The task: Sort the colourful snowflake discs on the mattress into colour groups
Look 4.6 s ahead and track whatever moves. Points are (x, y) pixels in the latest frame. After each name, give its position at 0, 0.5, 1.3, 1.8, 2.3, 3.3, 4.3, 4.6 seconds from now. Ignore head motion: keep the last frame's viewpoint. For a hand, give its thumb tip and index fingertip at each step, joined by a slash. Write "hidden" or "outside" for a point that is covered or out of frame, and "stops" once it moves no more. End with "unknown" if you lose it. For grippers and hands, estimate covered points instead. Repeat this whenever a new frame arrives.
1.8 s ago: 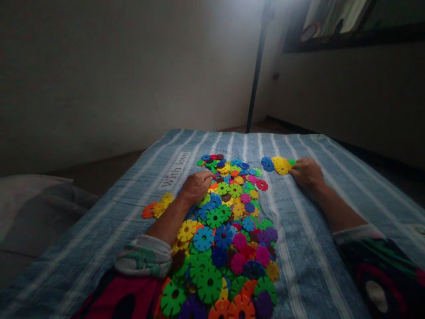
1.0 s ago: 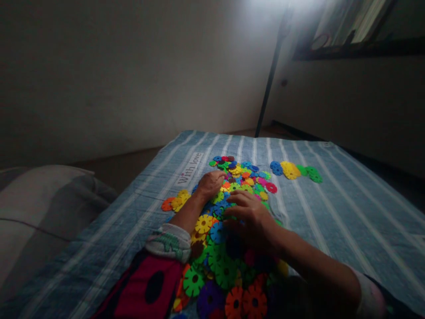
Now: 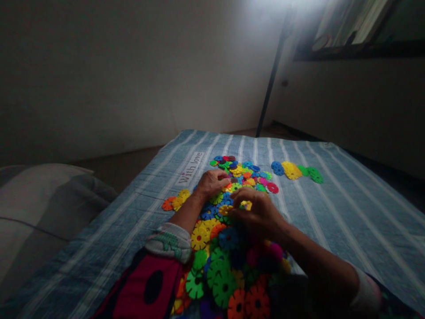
small yellow snowflake disc: (227, 210) (255, 189) (293, 175) stops
right hand: (231, 210)/(237, 213) (253, 187)/(258, 190) (298, 174)/(294, 172) (300, 175)/(296, 172) (289, 177)/(294, 171) (225, 215)/(228, 216) (202, 233)/(205, 235) (251, 197)/(258, 201)

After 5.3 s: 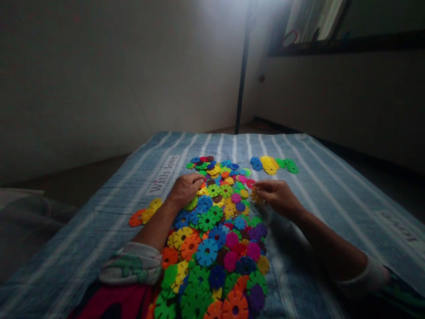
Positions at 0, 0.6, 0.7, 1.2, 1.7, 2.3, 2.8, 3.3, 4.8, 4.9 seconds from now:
small yellow snowflake disc: (256, 195) (274, 184) (277, 177) (275, 173) stops
right hand: (255, 192)/(250, 191) (275, 181)/(268, 180) (278, 175)/(272, 173) (275, 172)/(271, 164) (271, 176)/(279, 179) (267, 175)/(276, 176) (267, 174)/(275, 175) (273, 171)/(277, 171) (261, 192)/(257, 196) (262, 192)/(257, 196)

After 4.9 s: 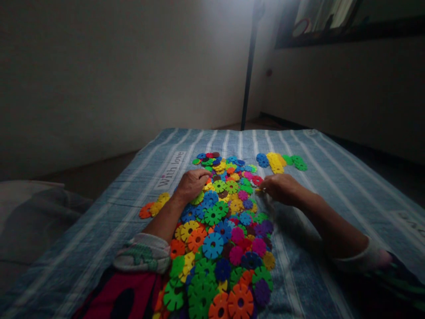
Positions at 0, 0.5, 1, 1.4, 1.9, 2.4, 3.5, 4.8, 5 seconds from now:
small yellow snowflake disc: hidden hidden hidden (255, 199) (258, 197) (260, 193) (278, 170) (285, 163) (284, 163)
right hand: (268, 188)/(263, 192) (270, 200)/(267, 204) (254, 197)/(249, 194) (254, 208)/(251, 204) (256, 199)/(259, 207) (261, 187)/(266, 195) (275, 173)/(277, 174) (287, 167)/(286, 167) (286, 167)/(285, 168)

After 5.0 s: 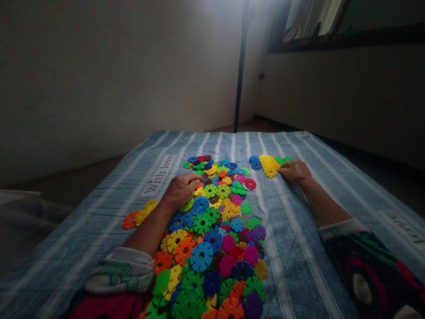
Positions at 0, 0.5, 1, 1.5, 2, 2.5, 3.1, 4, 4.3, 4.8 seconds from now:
small yellow snowflake disc: (234, 211) (234, 211) (234, 211) (235, 210) (237, 203) (270, 165) (279, 168) stops
right hand: (279, 169)/(278, 170) (278, 166)/(277, 166) (241, 208)/(230, 206) (241, 209)/(233, 207) (236, 210)/(239, 210) (266, 165)/(269, 166) (280, 166)/(281, 169) (282, 169)/(280, 171) (273, 166)/(270, 168) (236, 213)/(225, 211)

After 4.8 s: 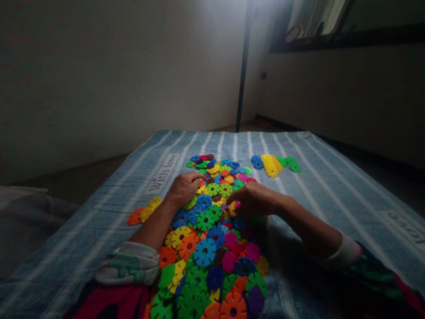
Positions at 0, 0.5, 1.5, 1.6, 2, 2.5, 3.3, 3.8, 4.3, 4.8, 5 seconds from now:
small yellow snowflake disc: (233, 210) (233, 210) (249, 182) (266, 169) (283, 167) (281, 168) stops
right hand: (238, 211)/(227, 209) (239, 212)/(228, 212) (248, 181)/(249, 181) (262, 165)/(264, 166) (282, 165)/(285, 166) (283, 168)/(281, 168) (282, 174)/(283, 175) (283, 172)/(285, 174) (282, 159)/(282, 162) (249, 189)/(247, 188) (246, 195)/(242, 191)

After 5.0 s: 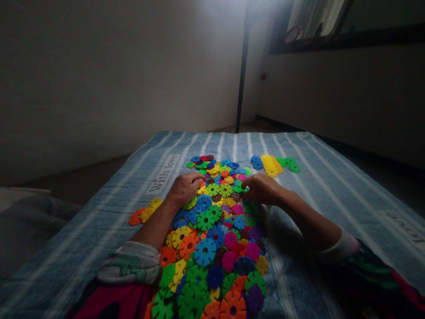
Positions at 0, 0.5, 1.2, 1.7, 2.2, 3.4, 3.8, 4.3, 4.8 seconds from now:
small green snowflake disc: (243, 190) (242, 185) (284, 162) (286, 160) stops
small green snowflake disc: (249, 208) (249, 208) (249, 208) (249, 208) (249, 208) (288, 164) stops
right hand: (246, 195)/(242, 191) (249, 184)/(249, 191) (288, 160)/(285, 164) (289, 160)/(284, 161) (261, 199)/(257, 198) (290, 163)/(286, 166) (288, 163)/(283, 163) (283, 171)/(280, 173) (295, 169)/(293, 163)

